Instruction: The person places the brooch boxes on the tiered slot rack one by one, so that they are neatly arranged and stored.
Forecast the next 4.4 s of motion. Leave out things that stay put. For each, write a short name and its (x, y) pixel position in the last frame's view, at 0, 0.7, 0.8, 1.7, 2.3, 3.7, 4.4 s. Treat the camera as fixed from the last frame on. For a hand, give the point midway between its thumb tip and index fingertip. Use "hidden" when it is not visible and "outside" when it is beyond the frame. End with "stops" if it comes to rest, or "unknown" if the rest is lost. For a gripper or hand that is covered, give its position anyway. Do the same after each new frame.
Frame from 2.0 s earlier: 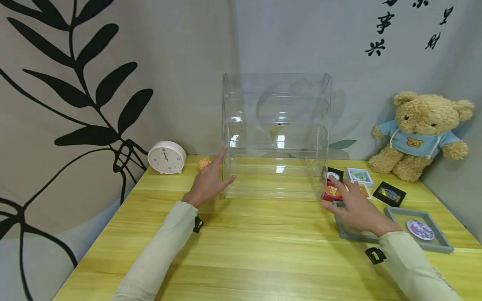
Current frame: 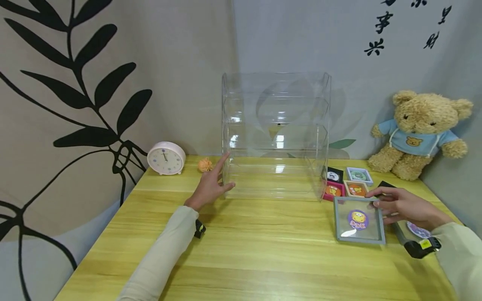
large gray box with yellow and purple badge: (359, 220) (335, 188) (332, 181) (303, 118) (289, 68) (252, 76) (244, 76)
right hand: (363, 200) (345, 170) (342, 163) (313, 98) (298, 52) (262, 61) (280, 88)

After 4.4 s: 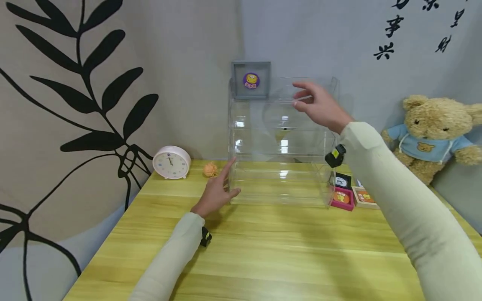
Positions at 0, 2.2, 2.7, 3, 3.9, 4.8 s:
large gray box with lilac patterned badge: hidden hidden hidden hidden (385, 174) (345, 134)

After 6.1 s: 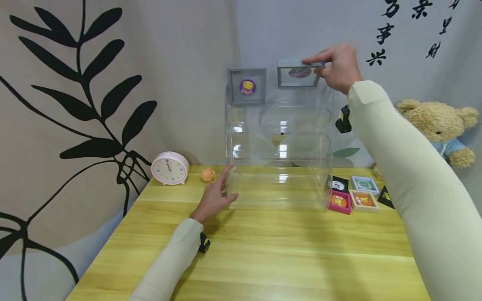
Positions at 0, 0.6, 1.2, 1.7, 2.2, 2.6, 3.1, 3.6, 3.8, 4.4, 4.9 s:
large gray box with lilac patterned badge: (299, 74) (299, 86) (306, 84) stops
small cream box with orange badge: (364, 201) (364, 201) (364, 201) (364, 201) (364, 201) (364, 201) (361, 200) (360, 200) (360, 200) (366, 204) (365, 188)
right hand: (308, 66) (310, 73) (323, 75) (340, 117) (351, 180) (357, 202) (358, 202) (360, 206) (363, 210) (367, 206) (363, 188)

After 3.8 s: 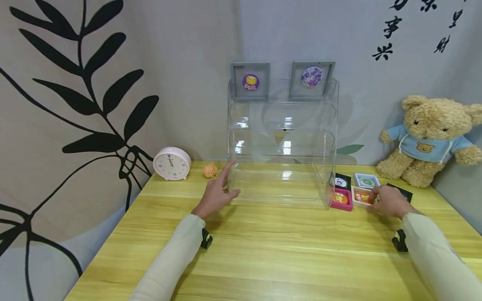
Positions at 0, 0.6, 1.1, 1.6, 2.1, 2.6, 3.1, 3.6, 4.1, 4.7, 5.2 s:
small cream box with orange badge: (363, 196) (369, 201) (368, 185) (352, 171) (330, 164) (311, 139) (298, 105) (290, 110) (281, 112) (247, 115) (247, 115)
right hand: (365, 207) (369, 203) (366, 185) (355, 169) (334, 157) (315, 134) (301, 103) (293, 107) (285, 107) (255, 113) (280, 129)

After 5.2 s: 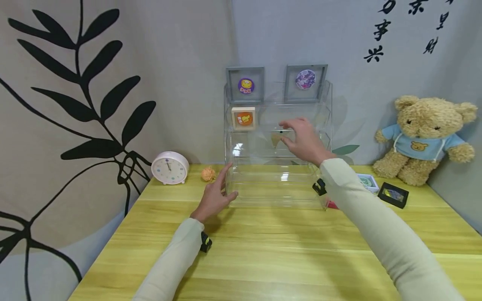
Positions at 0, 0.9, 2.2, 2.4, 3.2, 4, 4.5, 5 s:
small pink box with orange badge: (332, 204) (332, 204) (344, 199) (348, 196) (345, 180) (318, 150) (304, 140) (296, 122)
right hand: (276, 132) (335, 189) (340, 201) (341, 196) (341, 179) (319, 144) (309, 132) (302, 114)

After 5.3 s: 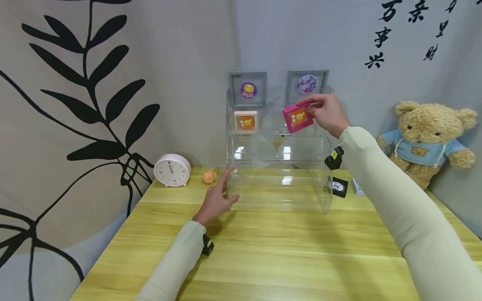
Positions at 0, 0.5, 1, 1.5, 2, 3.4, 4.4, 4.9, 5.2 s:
small pink box with orange badge: (298, 117) (293, 111) (286, 120) (280, 122) stops
small black box with white badge: (338, 186) (338, 186) (338, 186) (338, 186) (338, 186) (338, 186) (340, 184) (340, 189) (347, 183)
right hand: (299, 106) (295, 101) (291, 112) (287, 115) (292, 117) (336, 177) (336, 186) (340, 184) (346, 174)

